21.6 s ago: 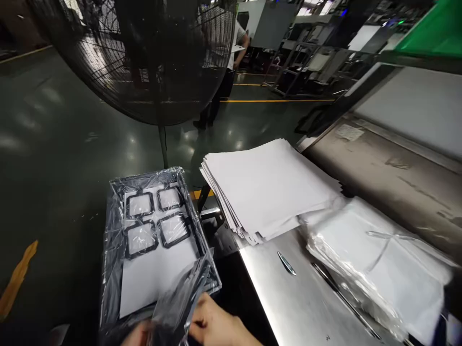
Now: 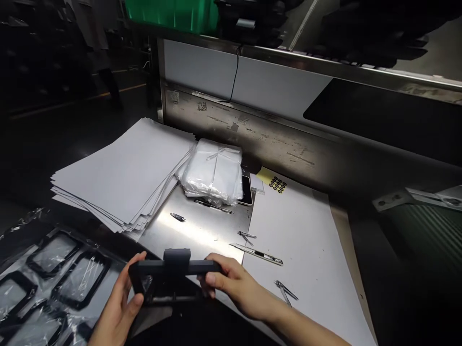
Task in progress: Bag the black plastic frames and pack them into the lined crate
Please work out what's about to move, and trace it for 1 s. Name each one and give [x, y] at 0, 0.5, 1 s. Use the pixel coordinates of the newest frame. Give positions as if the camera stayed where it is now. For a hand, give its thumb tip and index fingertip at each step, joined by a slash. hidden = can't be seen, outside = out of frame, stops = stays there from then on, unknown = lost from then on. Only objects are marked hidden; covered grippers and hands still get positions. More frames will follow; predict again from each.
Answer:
black plastic frame: [173, 276] [149, 271] [126, 266]
clear plastic bag: hidden [210, 169] [183, 170]
right hand: [205, 277]/[203, 286] [202, 171]/[203, 172] [183, 168]/[182, 174]

